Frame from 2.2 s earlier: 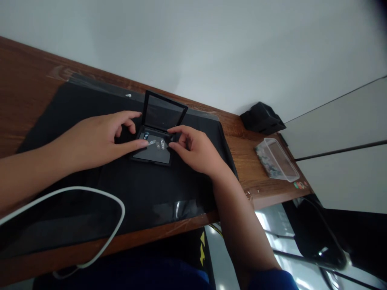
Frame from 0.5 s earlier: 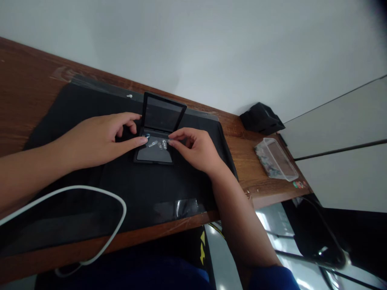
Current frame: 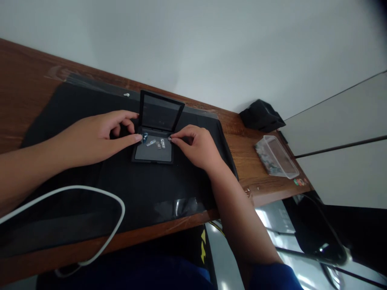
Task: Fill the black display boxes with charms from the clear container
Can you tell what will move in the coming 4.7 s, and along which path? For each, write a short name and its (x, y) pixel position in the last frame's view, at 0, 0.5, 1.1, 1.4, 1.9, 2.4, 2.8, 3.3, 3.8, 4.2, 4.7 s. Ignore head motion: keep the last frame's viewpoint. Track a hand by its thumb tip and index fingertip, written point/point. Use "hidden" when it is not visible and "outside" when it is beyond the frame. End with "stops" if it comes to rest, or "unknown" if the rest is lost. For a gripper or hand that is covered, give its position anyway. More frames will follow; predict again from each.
left hand: (144, 133)/(139, 120) (144, 134)/(139, 120) (145, 141)/(139, 114) (148, 144)/(139, 110) (144, 141)/(139, 114) (145, 134)/(139, 115) (144, 135)/(138, 115) (147, 139)/(133, 110) (142, 135)/(134, 111) stops
right hand: (174, 139)/(170, 139) (168, 146)/(173, 152) (165, 148)/(165, 142) (161, 153)/(163, 140) (159, 151)/(157, 136) (157, 149)/(157, 132) (161, 156)/(161, 134) (282, 136)/(287, 132) (261, 157)/(262, 155) (269, 157)/(273, 157) (273, 149)/(271, 148)

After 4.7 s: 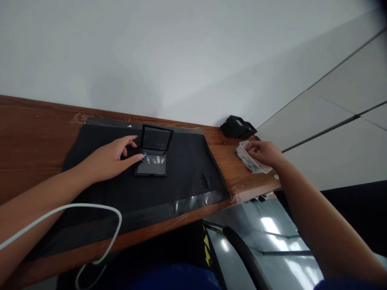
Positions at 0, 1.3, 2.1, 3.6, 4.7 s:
pink jeweled charm: hidden hidden (156, 162) (167, 152) (168, 150)
left hand: (143, 154)/(135, 138) (143, 153)/(139, 142) (143, 155)/(140, 142) (148, 169)/(153, 163) (150, 167)/(153, 159)
right hand: (249, 152)/(247, 152) (261, 152)/(259, 153) (158, 163)/(154, 165) (168, 149)/(175, 151) (169, 149)/(174, 150)

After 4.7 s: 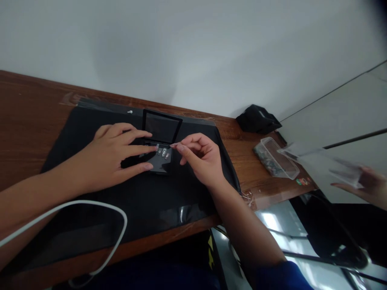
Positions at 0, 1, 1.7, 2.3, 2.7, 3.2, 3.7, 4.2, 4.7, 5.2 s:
pink jeweled charm: (174, 146) (173, 148) (172, 150) (169, 151) (173, 146) (176, 144) (168, 155) (161, 161) (161, 157) (158, 165)
left hand: (151, 164)/(156, 153) (154, 163)/(156, 158) (150, 153)/(153, 157) (158, 154)/(149, 153) (155, 150)/(153, 153) (148, 150)/(146, 143) (154, 159)/(161, 148) (161, 166)/(159, 168) (159, 158)/(149, 166) (158, 171)/(160, 164)
right hand: (174, 145)/(181, 146) (172, 148)/(178, 148) (170, 152)/(177, 150) (165, 155)/(174, 152) (174, 146)/(179, 148) (177, 144)/(180, 146) (167, 154)/(167, 155) (165, 160)/(162, 166) (167, 159)/(161, 163) (163, 164)/(157, 169)

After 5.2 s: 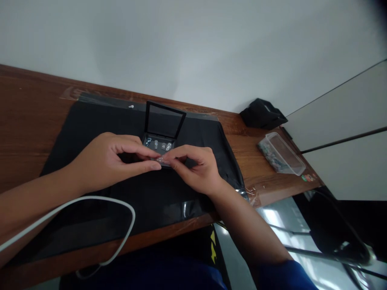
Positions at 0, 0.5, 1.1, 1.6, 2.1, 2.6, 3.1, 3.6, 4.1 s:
pink jeweled charm: (161, 160) (160, 158) (147, 151) hidden hidden hidden hidden hidden (150, 152)
left hand: (161, 166)/(164, 159) (160, 164)/(156, 158) (149, 156)/(138, 151) (160, 168)/(160, 160) (164, 171)/(164, 169) (160, 162)/(159, 160) (158, 155)/(153, 159) (158, 157)/(156, 161) (141, 151)/(142, 150)
right hand: (166, 159)/(161, 164) (165, 157)/(164, 157) (168, 158)/(168, 163) (160, 169)/(169, 169) (161, 166)/(166, 169) (166, 162)/(153, 161) (157, 159)/(145, 152) (156, 159)/(152, 152) (148, 159)/(152, 153)

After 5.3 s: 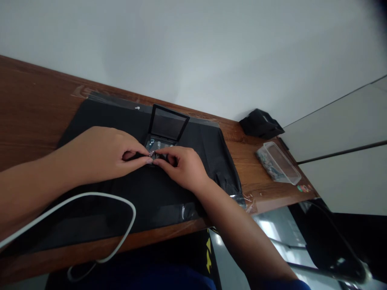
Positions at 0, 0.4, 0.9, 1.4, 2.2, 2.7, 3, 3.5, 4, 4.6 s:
right hand: (152, 161)/(153, 154) (152, 161)/(152, 154) (150, 162)/(153, 154) (156, 160)/(156, 157) (190, 140)/(188, 151) (169, 156)/(170, 156) (169, 155)/(172, 152) (169, 154)/(170, 150) (171, 153)/(173, 153) (173, 154)/(171, 149)

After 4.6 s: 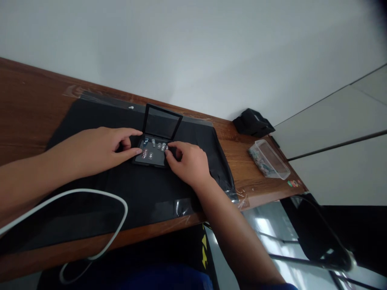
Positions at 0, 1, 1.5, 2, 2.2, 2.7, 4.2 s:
dark teal charm: hidden hidden hidden hidden hidden (196, 145) (159, 143)
left hand: (142, 149)/(141, 136) (143, 157)/(147, 150) (145, 156)/(148, 150) (143, 156)/(149, 150) (143, 156)/(148, 151) (145, 154)/(149, 149) (148, 138)/(148, 143)
right hand: (167, 152)/(166, 147) (268, 157)/(274, 159) (261, 163)/(265, 162) (281, 155)/(283, 160) (280, 152)/(284, 154) (198, 147)/(200, 149) (159, 141)/(162, 142)

